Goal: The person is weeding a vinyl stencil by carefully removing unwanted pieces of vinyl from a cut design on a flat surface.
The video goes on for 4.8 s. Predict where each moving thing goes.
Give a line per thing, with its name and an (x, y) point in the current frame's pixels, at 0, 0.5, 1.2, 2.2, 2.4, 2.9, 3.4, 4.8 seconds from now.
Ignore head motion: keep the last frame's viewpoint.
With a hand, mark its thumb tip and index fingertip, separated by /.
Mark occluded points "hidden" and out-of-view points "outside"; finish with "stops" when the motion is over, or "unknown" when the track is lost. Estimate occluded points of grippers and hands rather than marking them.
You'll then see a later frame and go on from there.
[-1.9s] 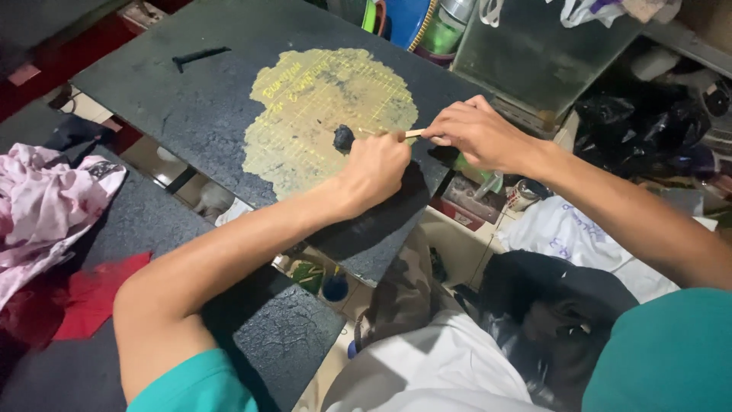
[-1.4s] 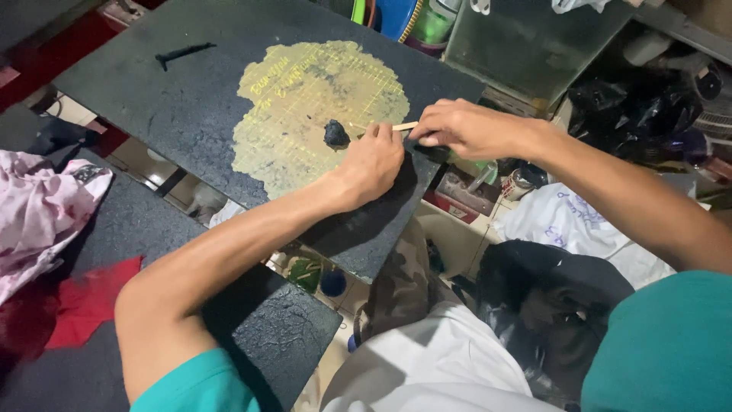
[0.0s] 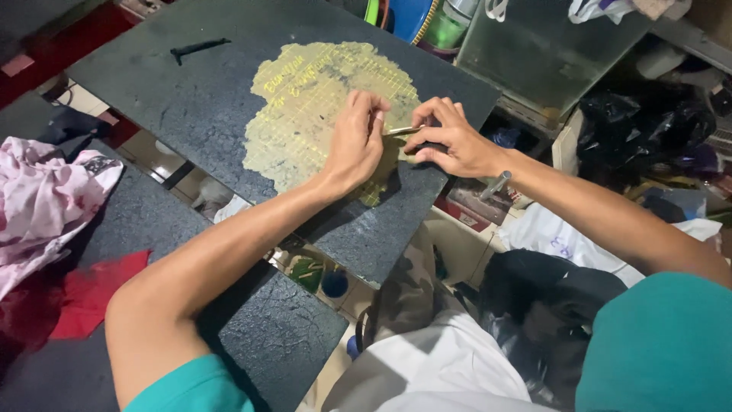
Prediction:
left hand: (376, 117)/(384, 112) (372, 114)/(383, 108) (375, 116)/(385, 109) (380, 131)/(390, 129) (391, 149)/(399, 151) (405, 160)/(403, 160) (397, 156)/(398, 161) (404, 161)/(402, 163)
right hand: (410, 158)/(405, 151) (399, 160)/(406, 157) (412, 150)/(415, 149) (407, 162)/(415, 160) (411, 164)/(419, 160) (443, 169)/(439, 163) (447, 159)/(443, 153) (421, 155)/(420, 165)

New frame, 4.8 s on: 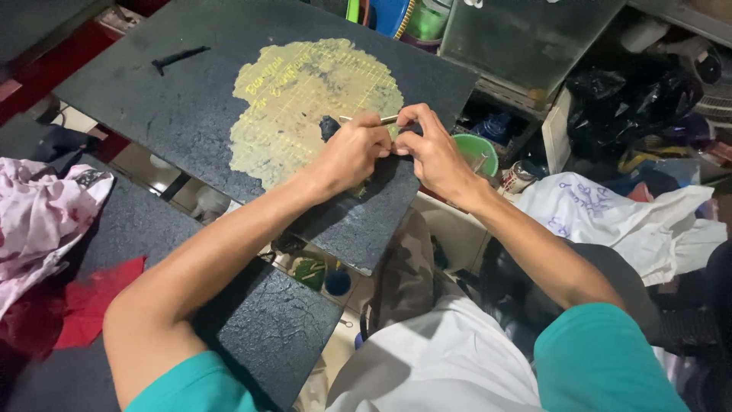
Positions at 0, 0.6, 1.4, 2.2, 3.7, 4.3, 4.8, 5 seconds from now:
black lump of peeled scraps: (328, 127) (328, 127) (330, 128) (330, 123) (368, 88) (368, 79) (372, 82) (376, 85)
left hand: (388, 149)/(386, 152) (386, 146)/(382, 147) (317, 121)/(324, 118) (333, 130)/(333, 117) (378, 101)/(372, 90) (378, 94)/(373, 76) (374, 88)/(381, 73) (374, 91)/(384, 74)
right hand: (402, 142)/(402, 152) (410, 148)/(401, 145) (392, 142)/(394, 152) (396, 140)/(404, 154) (389, 111)/(383, 89) (384, 108)/(380, 73) (394, 101)/(386, 73) (398, 98)/(390, 77)

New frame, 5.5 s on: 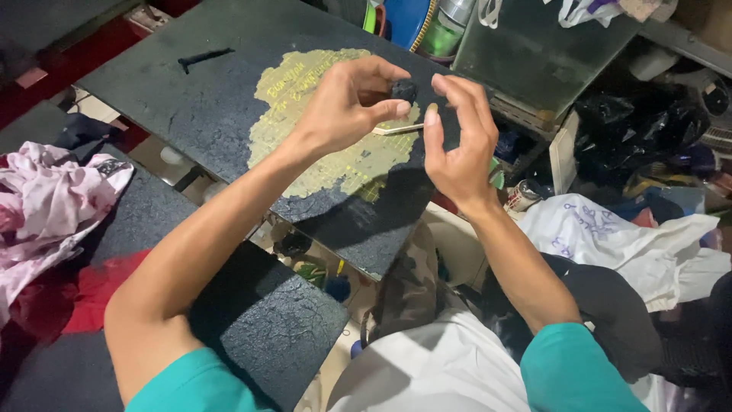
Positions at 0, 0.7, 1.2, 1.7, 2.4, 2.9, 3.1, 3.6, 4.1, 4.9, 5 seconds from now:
black lump of peeled scraps: (404, 92) (382, 73) (310, 38) (329, 54) (380, 86) (394, 92) (400, 88) (409, 92) (388, 104) (367, 116) (364, 114)
left hand: (412, 106)/(411, 81) (384, 92)/(381, 67) (316, 49)/(313, 17) (331, 66)/(334, 31) (383, 96)/(386, 76) (400, 102)/(403, 84) (406, 98)/(411, 80) (413, 106)/(419, 78) (410, 96)/(418, 94) (361, 107)/(363, 111) (363, 112)/(362, 112)
right hand: (434, 109)/(429, 83) (413, 60)/(399, 66) (335, 117)/(321, 122) (332, 117)/(325, 101) (390, 59)/(385, 76) (404, 67)/(393, 78) (421, 77)/(395, 71) (438, 70)/(411, 76) (452, 77)/(409, 94) (450, 79)/(435, 94) (448, 77)/(436, 92)

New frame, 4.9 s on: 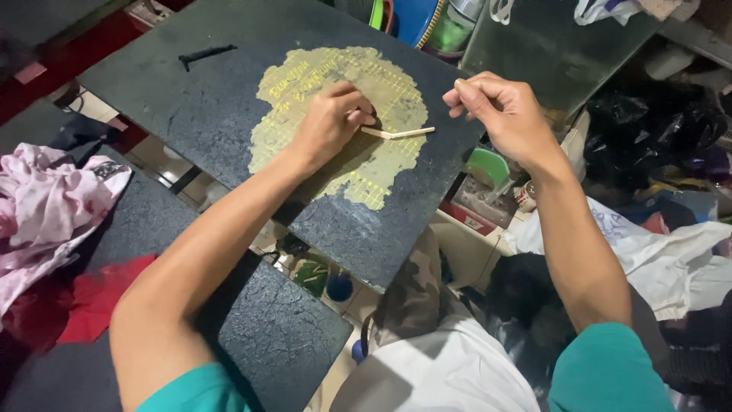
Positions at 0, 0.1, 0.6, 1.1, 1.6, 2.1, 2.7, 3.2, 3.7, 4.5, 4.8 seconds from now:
left hand: (365, 112)/(367, 116) (368, 117)/(366, 117) (345, 90)/(350, 81) (306, 38)/(301, 21) (328, 31)/(321, 8) (348, 9)/(348, 13) (372, 24)/(387, 31) (402, 32)/(397, 28) (392, 24)/(394, 32) stops
right hand: (460, 89)/(444, 102) (458, 85)/(444, 100) (435, 59)/(434, 67) (399, 61)/(392, 37) (369, 53)/(371, 22) (387, 26)/(383, 28) (399, 23)/(390, 13) (438, 45)/(433, 49) (479, 65)/(468, 61) (451, 44)/(446, 49) (459, 40)/(449, 47)

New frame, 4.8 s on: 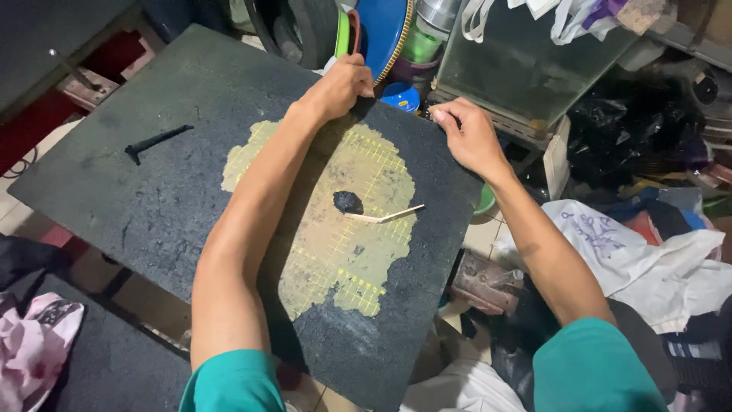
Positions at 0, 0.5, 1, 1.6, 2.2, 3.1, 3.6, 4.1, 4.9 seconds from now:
black lump of peeled scraps: (347, 203) (347, 203) (347, 203) (347, 203) (347, 203) (340, 204) (341, 202) (340, 198) (347, 173)
bent wooden stick: (384, 219) (384, 219) (384, 219) (384, 219) (384, 219) (384, 219) (384, 219) (370, 212) (381, 206)
left hand: (366, 84)/(367, 92) (353, 83)/(367, 73) (350, 74)/(356, 84) (339, 83)/(351, 89) (365, 92)/(366, 89) (350, 65)/(349, 76) (357, 75)/(344, 90) stops
right hand: (437, 110)/(427, 113) (435, 107)/(425, 110) (355, 95)/(358, 95) (355, 92)/(366, 101) (362, 147)/(348, 150) (348, 216)/(326, 192) (343, 218)/(326, 192) (341, 205)/(343, 193) (342, 182)/(355, 179)

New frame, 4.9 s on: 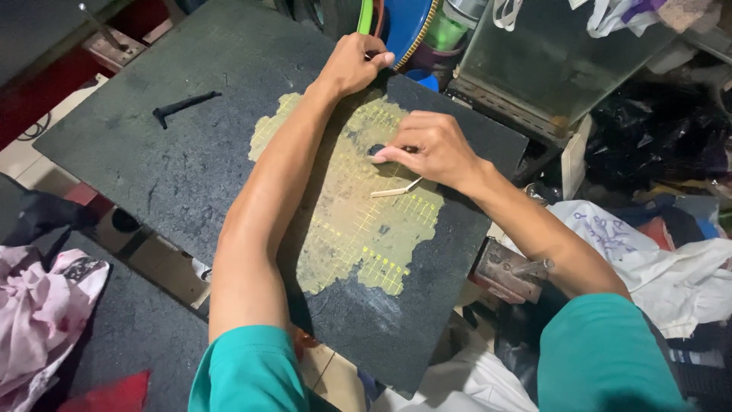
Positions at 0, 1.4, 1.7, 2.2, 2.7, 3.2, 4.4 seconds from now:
black lump of peeled scraps: (379, 151) (378, 166) stops
left hand: (394, 53)/(375, 66) (392, 63)/(396, 66) (391, 72)/(399, 72) (348, 131)/(340, 92) (318, 210)/(302, 155) (421, 342)/(409, 252) (426, 242)/(429, 234)
right hand: (375, 158)/(389, 157) (431, 93)/(426, 86) (442, 124)/(424, 114) (428, 134)/(417, 124) (440, 145)/(414, 125) (475, 230)/(450, 211) (468, 238)/(455, 242)

